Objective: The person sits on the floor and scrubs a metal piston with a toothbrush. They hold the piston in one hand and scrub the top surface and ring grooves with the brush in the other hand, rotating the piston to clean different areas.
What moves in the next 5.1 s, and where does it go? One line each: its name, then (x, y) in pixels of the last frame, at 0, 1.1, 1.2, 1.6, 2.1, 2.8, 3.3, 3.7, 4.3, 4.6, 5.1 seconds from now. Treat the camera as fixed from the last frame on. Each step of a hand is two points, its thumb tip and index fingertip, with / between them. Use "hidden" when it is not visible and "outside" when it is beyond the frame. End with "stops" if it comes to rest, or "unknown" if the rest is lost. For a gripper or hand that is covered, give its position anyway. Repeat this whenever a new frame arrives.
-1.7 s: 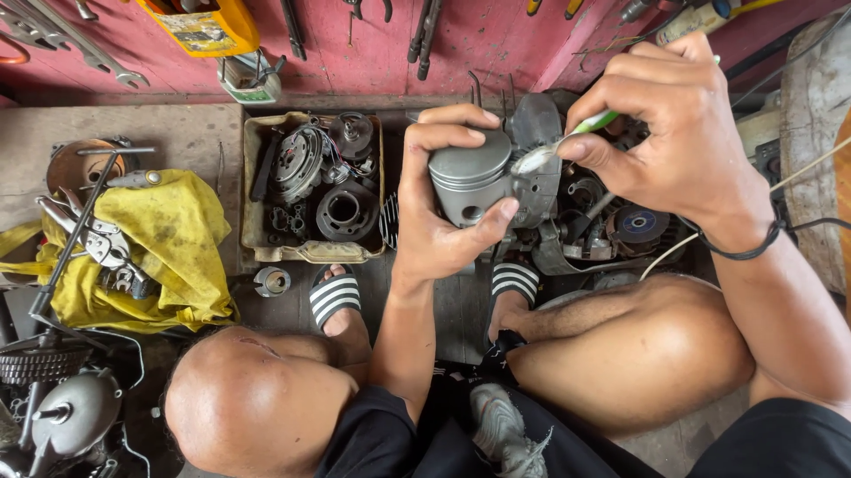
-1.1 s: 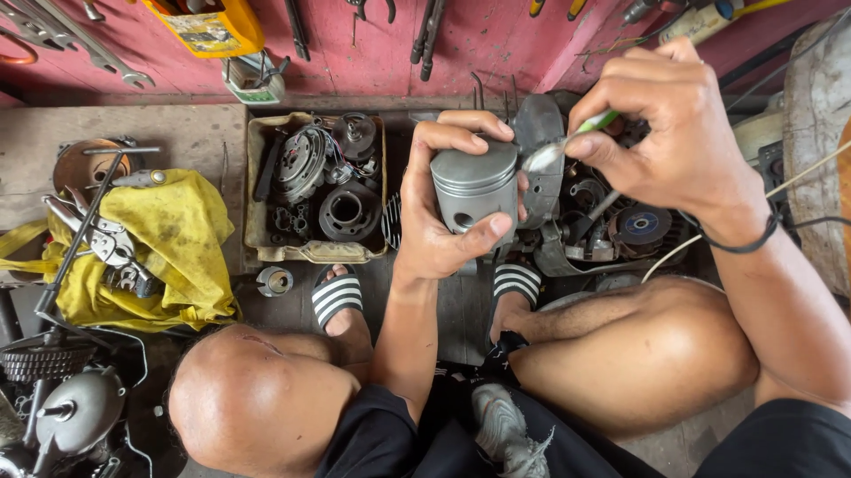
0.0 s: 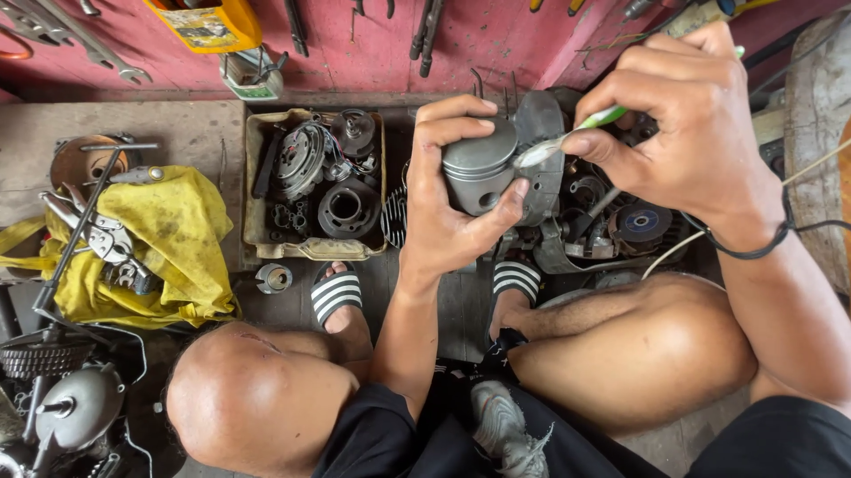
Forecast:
gray metal piston: (480, 166) (483, 169) (483, 169) (481, 167) (459, 172) (469, 170) (465, 173) (463, 173) (464, 175) (439, 185) (329, 276)
green and white toothbrush: (598, 119) (596, 127) (593, 134) (582, 133) (562, 136) (574, 133) (561, 142) (577, 127) (577, 129) (551, 129) (429, 182)
left hand: (522, 181)/(485, 131) (525, 178)/(489, 133) (523, 188)/(487, 133) (519, 182)/(481, 130) (503, 197)/(457, 132) (506, 183)/(467, 134) (504, 188)/(461, 138) (505, 187)/(462, 137) (506, 184)/(463, 138) (488, 198)/(433, 146) (394, 278)/(304, 238)
right hand: (562, 146)/(586, 125) (562, 152)/(584, 130) (560, 166)/(579, 138) (547, 165)/(569, 137) (527, 172)/(550, 140) (536, 162)/(560, 135) (527, 176)/(546, 141) (536, 165)/(560, 135) (541, 157)/(561, 129) (516, 162)/(539, 132) (394, 238)/(415, 177)

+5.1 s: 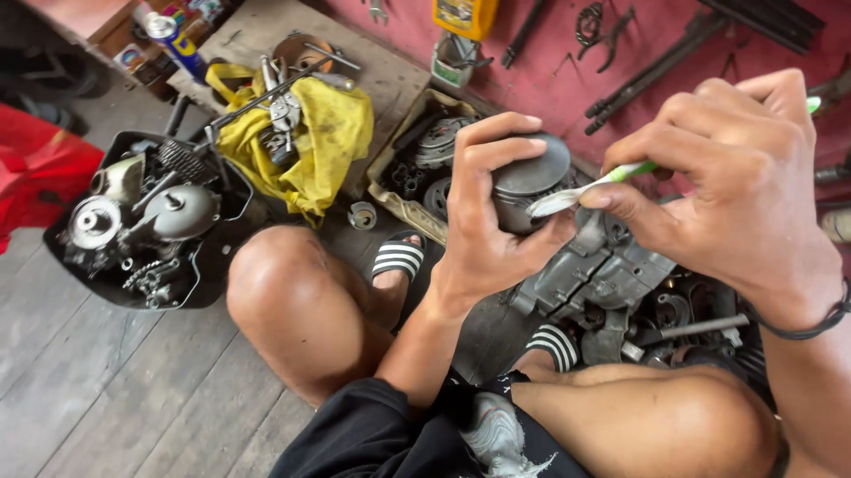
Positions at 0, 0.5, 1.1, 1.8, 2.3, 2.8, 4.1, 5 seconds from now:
gray metal piston: (531, 183) (475, 214) (515, 209) (531, 192) (535, 195) (527, 197) (505, 209) (519, 215)
green and white toothbrush: (625, 173) (549, 196) (598, 196) (608, 182) (611, 167) (612, 167) (598, 175) (600, 189)
left hand: (577, 211)/(536, 146) (516, 231)/(469, 183) (551, 229)/(517, 178) (562, 210)/(533, 163) (566, 207)/(539, 164) (558, 210)/(531, 166) (541, 229)/(508, 182) (552, 238)/(523, 183)
right hand: (573, 195)/(607, 167) (501, 238)/(552, 194) (552, 231)/(596, 198) (562, 223)/(607, 186) (574, 186)/(597, 182) (573, 193)/(603, 182) (554, 211)/(592, 193) (555, 215)/(590, 199)

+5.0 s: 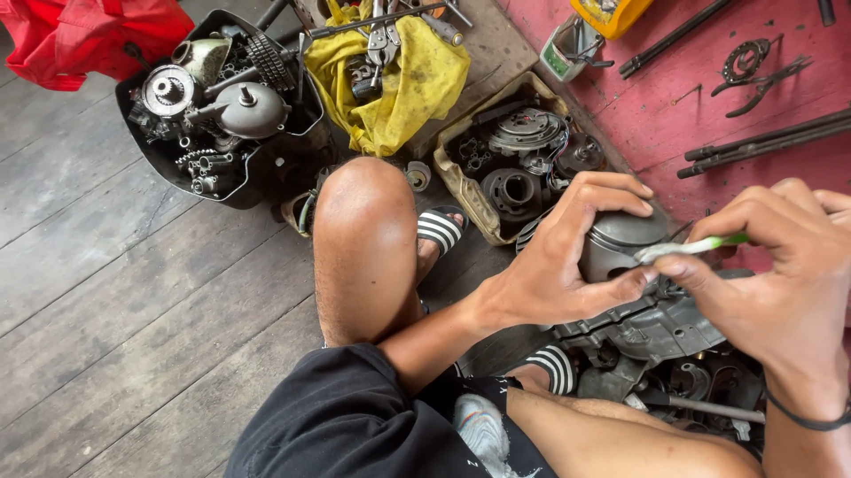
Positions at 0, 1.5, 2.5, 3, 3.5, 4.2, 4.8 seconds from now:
gray metal piston: (624, 240) (625, 242) (629, 242) (634, 242) (631, 245) (650, 249) (698, 267)
green and white toothbrush: (713, 243) (726, 242) (730, 242) (729, 249) (745, 246) (724, 266) (774, 301)
left hand: (652, 276)/(642, 209) (653, 271)/(646, 207) (658, 269)/(651, 206) (662, 274)/(655, 210) (662, 273)/(653, 211) (679, 284)/(667, 222) (725, 307)/(718, 247)
right hand: (651, 253)/(694, 249) (667, 257)/(700, 250) (680, 250)/(713, 246) (675, 256)/(711, 254) (689, 252)/(727, 251) (654, 284)/(710, 273) (702, 306)/(754, 304)

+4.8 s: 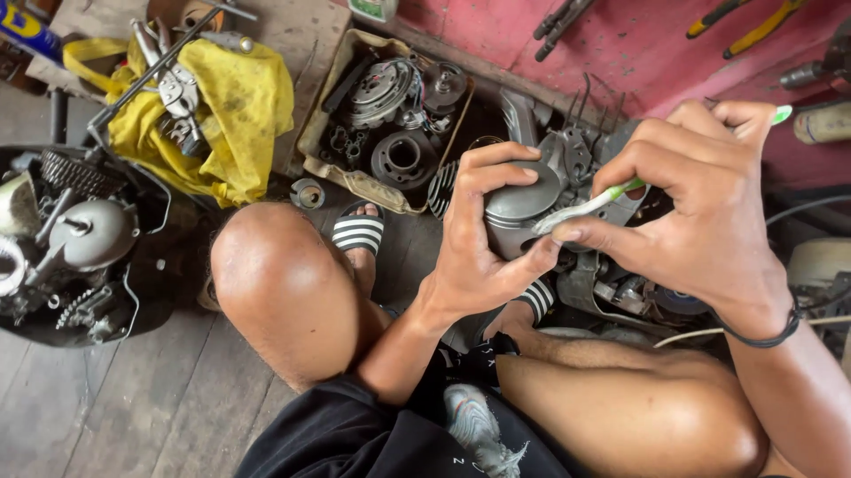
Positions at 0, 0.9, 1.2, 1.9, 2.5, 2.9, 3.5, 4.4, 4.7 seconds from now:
gray metal piston: (520, 210) (604, 200) (609, 200) (653, 205) (668, 218) (687, 223) (692, 220) (739, 224) (789, 228)
green and white toothbrush: (614, 193) (694, 198) (712, 195) (768, 203) (763, 237) (780, 242) (794, 235) (835, 245) outside
left hand: (559, 239)/(528, 178) (642, 233)/(616, 173) (648, 232)/(619, 172) (686, 244)/(665, 179) (696, 257)/(674, 197) (714, 263)/(693, 200) (724, 260)/(704, 197) (765, 267)/(744, 201) (812, 276)/(814, 206)
right hand: (554, 234)/(605, 200) (618, 234)/(671, 205) (640, 229)/(693, 200) (687, 232)/(736, 207) (681, 257)/(735, 236) (707, 264)/(750, 242) (715, 251)/(763, 239) (749, 253)/(809, 245) (814, 263)/outside

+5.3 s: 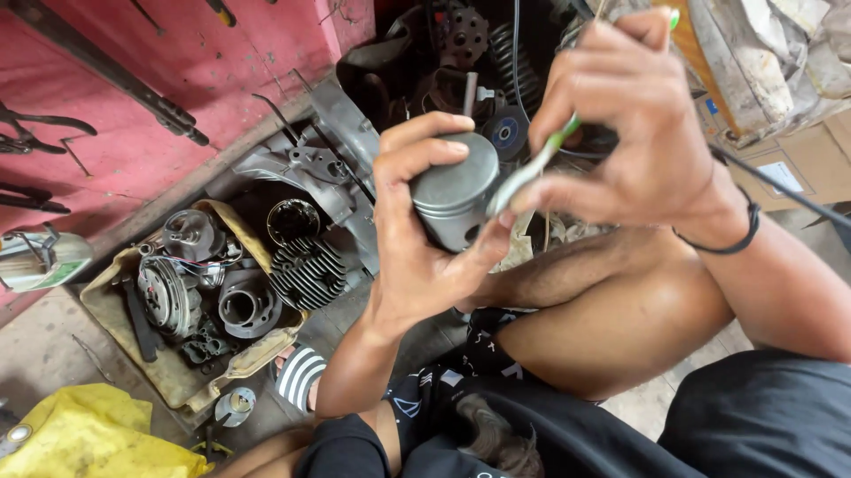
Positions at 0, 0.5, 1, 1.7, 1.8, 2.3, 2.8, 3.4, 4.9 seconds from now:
gray metal piston: (456, 189) (465, 182) (456, 179) (469, 175) (476, 175) (545, 157) (594, 127) (601, 129) (598, 154)
green and white toothbrush: (556, 139) (551, 143) (565, 124) (577, 117) (572, 140) (643, 132) (681, 117) (704, 100) (680, 142)
left hand: (505, 212)/(454, 153) (509, 220)/(467, 146) (509, 198)/(458, 145) (520, 192)/(468, 141) (521, 213)/(475, 145) (597, 200)/(540, 127) (643, 181)/(585, 98) (650, 165)/(607, 96) (644, 214)/(595, 124)
right hand: (517, 214)/(541, 153) (516, 215)/(538, 155) (522, 192)/(556, 138) (528, 177)/(562, 132) (523, 211)/(556, 150) (598, 198)/(623, 144) (638, 177)/(650, 128) (629, 156)/(679, 116) (620, 219)/(650, 156)

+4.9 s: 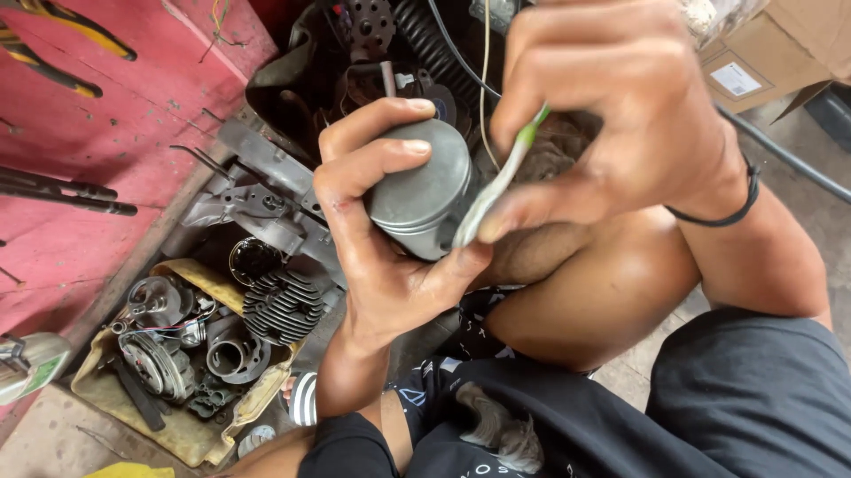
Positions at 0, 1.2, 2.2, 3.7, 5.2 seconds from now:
gray metal piston: (422, 187) (350, 239) (181, 462) (73, 464) (115, 458)
green and white toothbrush: (527, 135) (482, 136) (255, 316) (109, 297) (112, 303)
left hand: (485, 240)/(412, 154) (423, 261)/(333, 207) (269, 431)/(131, 451) (120, 444)/(23, 439) outside/(69, 409)
right hand: (484, 236)/(509, 152) (438, 240)/(476, 159) (255, 427)/(267, 309) (139, 381)/(144, 290) (131, 374)/(152, 300)

